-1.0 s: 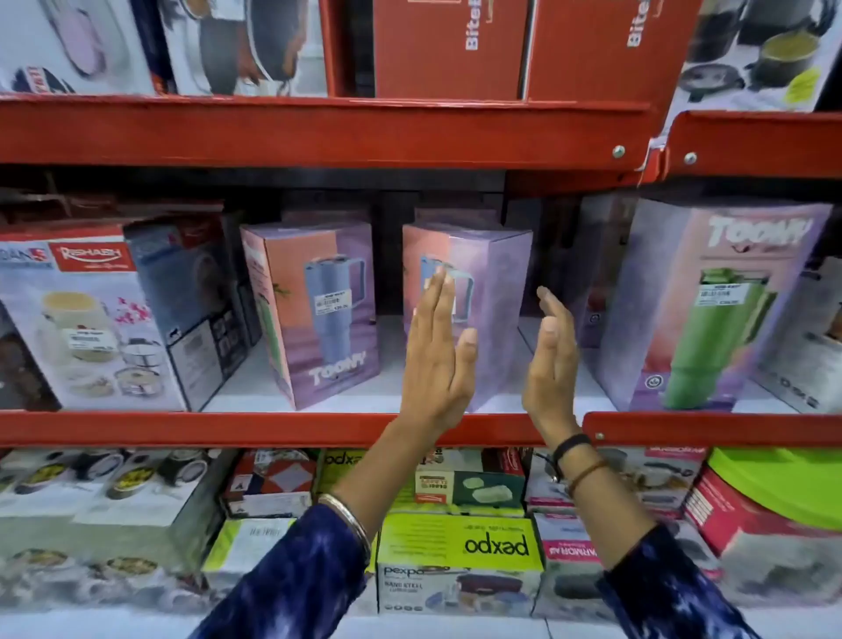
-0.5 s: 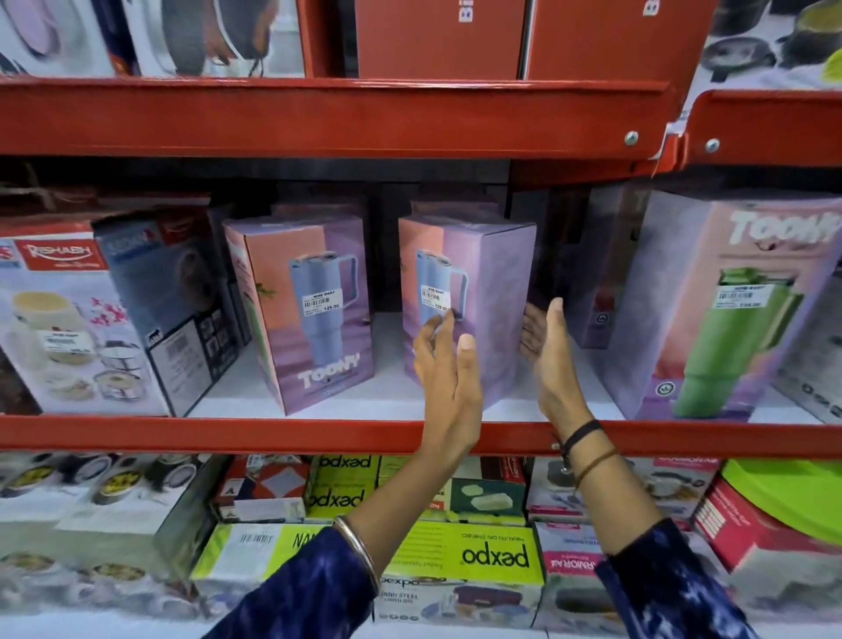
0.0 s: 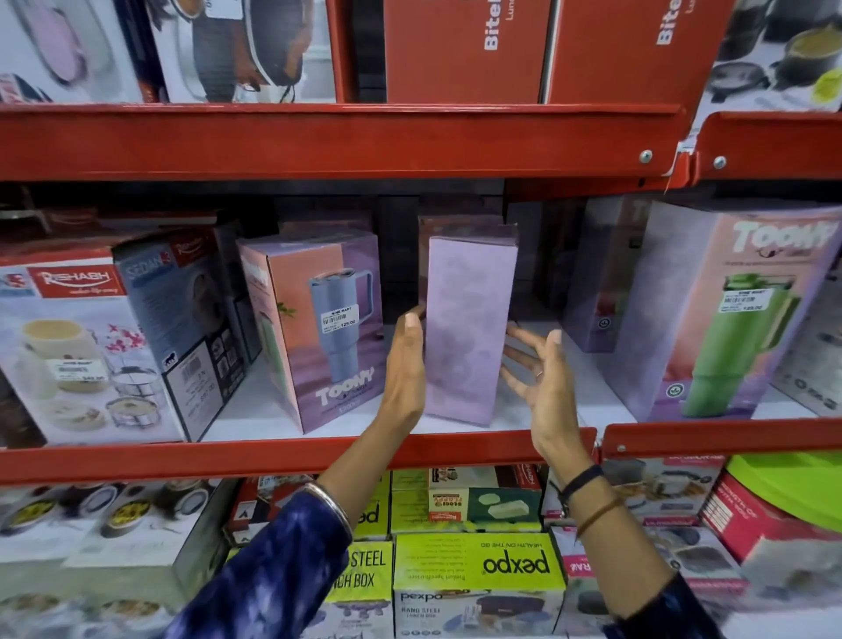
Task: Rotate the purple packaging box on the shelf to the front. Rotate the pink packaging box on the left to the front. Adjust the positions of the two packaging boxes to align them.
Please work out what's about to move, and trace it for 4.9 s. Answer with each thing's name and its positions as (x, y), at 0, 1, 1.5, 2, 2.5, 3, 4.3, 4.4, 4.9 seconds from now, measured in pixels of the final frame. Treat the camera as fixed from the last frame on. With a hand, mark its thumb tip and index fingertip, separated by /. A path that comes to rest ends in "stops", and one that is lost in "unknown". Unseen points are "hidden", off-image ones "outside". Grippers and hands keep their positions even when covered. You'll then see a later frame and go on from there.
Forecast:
purple Toony tumbler box: (468, 327) (475, 311) (472, 325) stops
left hand: (419, 307)/(434, 300) (429, 313)/(432, 301) (390, 320)/(411, 305) (224, 345)/(254, 304) (206, 306)/(273, 303) (203, 321)/(274, 317) (216, 325)/(257, 319) (219, 329)/(256, 320) (191, 343)/(243, 319)
right hand: (550, 333)/(507, 328) (593, 291)/(526, 304) (573, 334)/(526, 334) (400, 356)/(388, 329) (301, 348)/(332, 331) (387, 306)/(360, 305) (367, 313)/(383, 313) (377, 315)/(383, 316) (403, 344)/(377, 349)

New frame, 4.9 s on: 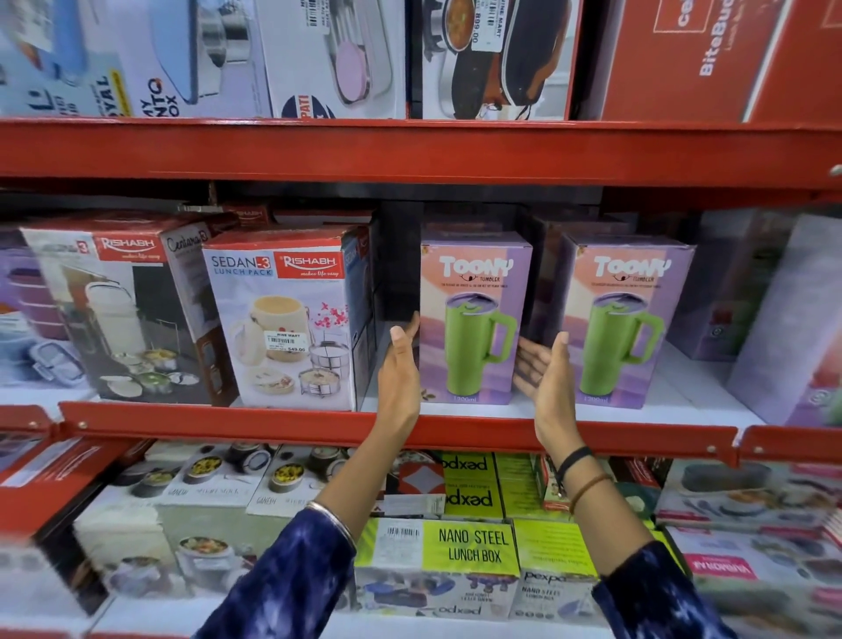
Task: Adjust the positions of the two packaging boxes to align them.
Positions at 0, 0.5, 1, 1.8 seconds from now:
left hand: (401, 322)/(423, 306) (390, 348)/(417, 323) (431, 365)/(444, 331) (562, 315)/(565, 300)
right hand: (559, 336)/(518, 341) (575, 360)/(524, 361) (630, 367)/(585, 356) (726, 322)/(662, 330)

